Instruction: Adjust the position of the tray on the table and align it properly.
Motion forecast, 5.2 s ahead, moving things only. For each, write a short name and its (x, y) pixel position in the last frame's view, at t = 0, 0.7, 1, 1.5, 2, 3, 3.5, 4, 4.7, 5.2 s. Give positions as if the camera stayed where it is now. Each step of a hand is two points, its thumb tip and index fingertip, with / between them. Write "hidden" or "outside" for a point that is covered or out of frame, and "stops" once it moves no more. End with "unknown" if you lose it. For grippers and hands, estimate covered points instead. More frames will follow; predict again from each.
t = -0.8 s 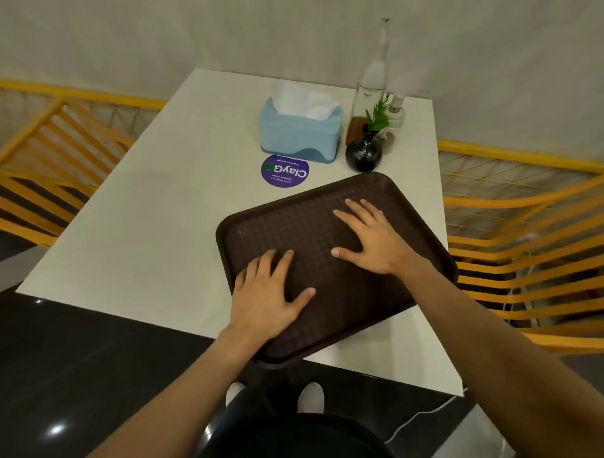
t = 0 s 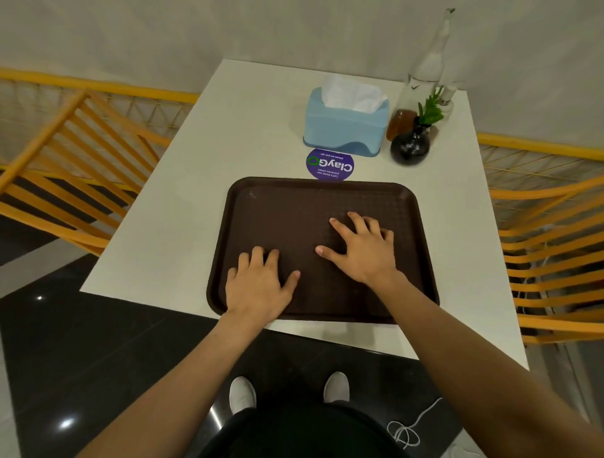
dark brown plastic tray: (323, 247) (266, 246) (258, 248) (253, 239) (242, 231) (237, 211) (234, 198) (234, 198) (234, 199) (229, 201)
left hand: (297, 269)/(274, 251) (231, 251)/(219, 212) (197, 240)/(180, 203) (170, 221)/(157, 194) (157, 218)/(148, 198) (159, 192)/(161, 171) (160, 182)/(162, 161) (161, 181)/(161, 162) (160, 182)/(162, 163) (163, 171)/(157, 149)
right hand: (320, 246)/(334, 220) (306, 214)/(310, 192) (307, 216)/(315, 199) (305, 211)/(312, 207) (289, 207)/(297, 193) (280, 210)/(291, 195) (281, 198)/(294, 185) (283, 198)/(297, 185) (277, 202)/(297, 185) (276, 194)/(301, 181)

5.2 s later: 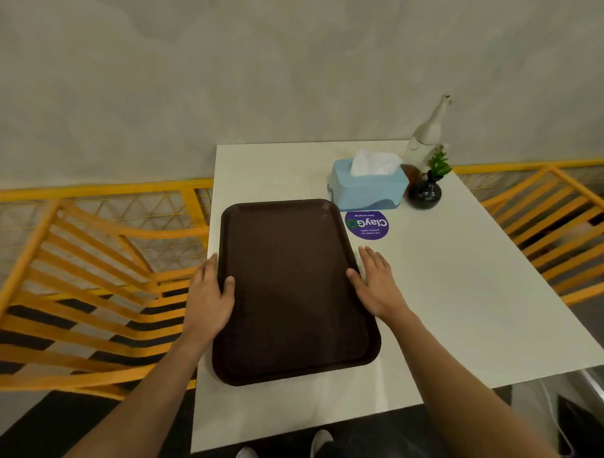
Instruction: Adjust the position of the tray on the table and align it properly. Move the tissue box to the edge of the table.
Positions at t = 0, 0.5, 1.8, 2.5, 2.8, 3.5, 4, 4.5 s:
dark brown plastic tray: (291, 285) (284, 270) stops
light blue tissue box: (368, 184) (368, 184) (362, 176) (289, 169) (261, 170) (248, 165) (244, 148) (245, 142)
left hand: (230, 276)/(213, 254) (327, 219)/(309, 195) (359, 185)/(337, 171) (282, 177)/(262, 161) (253, 177)/(232, 162) (238, 173)/(217, 156) (232, 161)/(211, 139) (232, 154)/(212, 134)
right hand: (350, 267)/(362, 248) (402, 202)/(408, 187) (383, 182)/(393, 167) (311, 175)/(318, 162) (282, 175)/(292, 162) (266, 169)/(277, 155) (261, 152)/(271, 140) (261, 152)/(273, 139)

